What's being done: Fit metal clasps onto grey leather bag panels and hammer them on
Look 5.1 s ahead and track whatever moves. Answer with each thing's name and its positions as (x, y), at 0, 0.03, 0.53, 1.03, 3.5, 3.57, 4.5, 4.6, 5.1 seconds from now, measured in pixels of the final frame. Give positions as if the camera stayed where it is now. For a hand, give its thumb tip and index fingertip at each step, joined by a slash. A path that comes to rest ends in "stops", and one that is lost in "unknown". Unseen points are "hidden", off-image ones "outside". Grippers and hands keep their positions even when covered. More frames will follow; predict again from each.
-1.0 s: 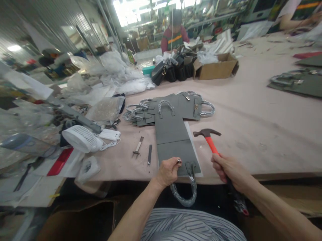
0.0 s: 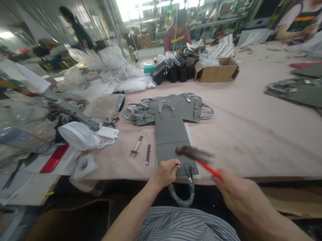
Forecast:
claw hammer with red and black handle: (212, 176) (209, 177) (218, 158) (221, 162) stops
grey leather bag panel with handles: (185, 107) (185, 107) (185, 107) (185, 107) (185, 107) (185, 107) (176, 106) (175, 106) (164, 130)
thin round metal punch: (178, 163) (177, 164) (178, 164) (166, 155) (142, 151) stops
left hand: (177, 166)/(180, 167) (177, 166)/(180, 167) (179, 166)/(182, 167) (166, 149)/(169, 154) unknown

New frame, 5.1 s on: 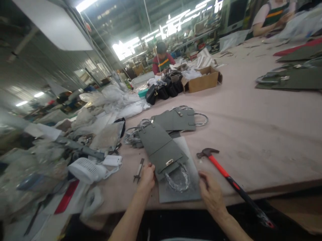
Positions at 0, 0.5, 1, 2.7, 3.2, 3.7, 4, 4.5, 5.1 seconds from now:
grey leather bag panel with handles: (161, 149) (172, 157) (171, 156) hidden hidden (170, 156) stops
two-pronged metal punch: (139, 170) (139, 170) (139, 170) hidden hidden hidden (134, 176) (134, 180) (146, 184)
left hand: (157, 165)/(155, 164) (162, 177)/(161, 174) (162, 181)/(163, 172) unknown
right hand: (200, 179)/(197, 173) (189, 184)/(189, 171) (189, 177)/(188, 163) unknown

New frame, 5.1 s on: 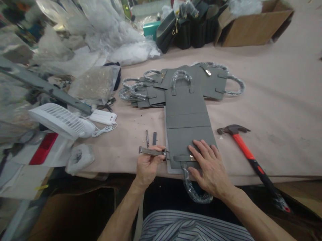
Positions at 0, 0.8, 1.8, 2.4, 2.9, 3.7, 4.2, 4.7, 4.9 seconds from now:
claw hammer with red and black handle: (252, 159) (252, 159) (252, 159) (252, 159) (252, 159) (254, 156) outside (246, 184) (278, 160)
two-pronged metal punch: (152, 152) (162, 157) (161, 157) (167, 159) (171, 157) (178, 155) (180, 153) stops
left hand: (163, 154)/(161, 152) (172, 159)/(170, 155) (171, 159)/(171, 156) (173, 160)/(175, 158) (177, 159)/(179, 158) (179, 160)/(183, 158) stops
right hand: (191, 165)/(188, 147) (191, 165)/(189, 147) (191, 166)/(189, 147) (190, 166)/(189, 148) (191, 165)/(189, 148) (247, 154)/(255, 161) (286, 178)/(274, 178) (269, 198)/(268, 199) (273, 176)/(284, 188)

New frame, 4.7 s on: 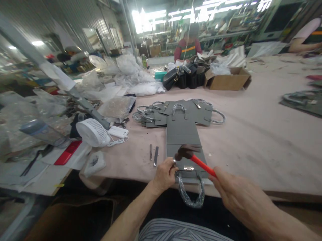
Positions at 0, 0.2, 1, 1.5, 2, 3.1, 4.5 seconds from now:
claw hammer with red and black handle: (209, 170) (229, 159) (232, 162) (237, 176) stops
two-pronged metal punch: (175, 162) (175, 161) (174, 163) (172, 169) (163, 161) (192, 163) (194, 166)
left hand: (174, 167)/(177, 166) (174, 167)/(177, 167) (175, 168)/(177, 165) (174, 169)/(177, 167) (170, 166)/(171, 164) (199, 167)/(198, 164) (201, 169)/(202, 167)
right hand: (217, 174)/(223, 182) (226, 168)/(236, 179) (233, 165)/(237, 174) (200, 172)/(198, 163) (204, 172)/(201, 166) (210, 174)/(210, 169) (211, 180)/(203, 175)

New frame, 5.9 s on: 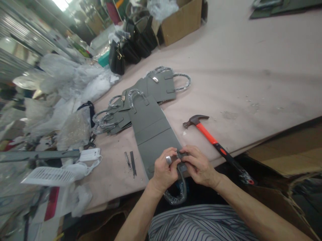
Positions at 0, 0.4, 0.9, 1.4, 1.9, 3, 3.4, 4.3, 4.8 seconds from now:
claw hammer with red and black handle: (216, 144) (212, 140) (235, 126) (235, 142) (234, 158) (211, 139) stops
two-pronged metal punch: (172, 159) (171, 161) (171, 163) (171, 162) (169, 163) (119, 162) (109, 162) (108, 165) (108, 165)
right hand: (188, 163)/(181, 163) (211, 146)/(212, 141) (226, 145)/(227, 153) unknown

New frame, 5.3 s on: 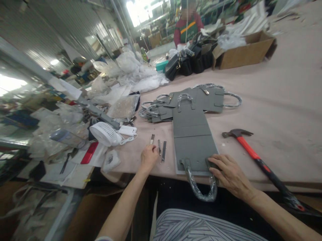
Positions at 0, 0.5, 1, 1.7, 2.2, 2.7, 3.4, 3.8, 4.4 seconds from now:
flat dark metal chisel: (164, 151) (164, 151) (165, 146) (179, 150) (179, 152) (185, 159) (189, 164) stops
left hand: (156, 148)/(158, 148) (161, 145)/(158, 146) (164, 151)/(162, 153) (187, 153)/(183, 150) (184, 155)/(181, 150) (189, 162)/(189, 158) (193, 165)/(192, 161) stops
right hand: (212, 167)/(208, 161) (203, 152)/(201, 150) (205, 152)/(202, 152) stops

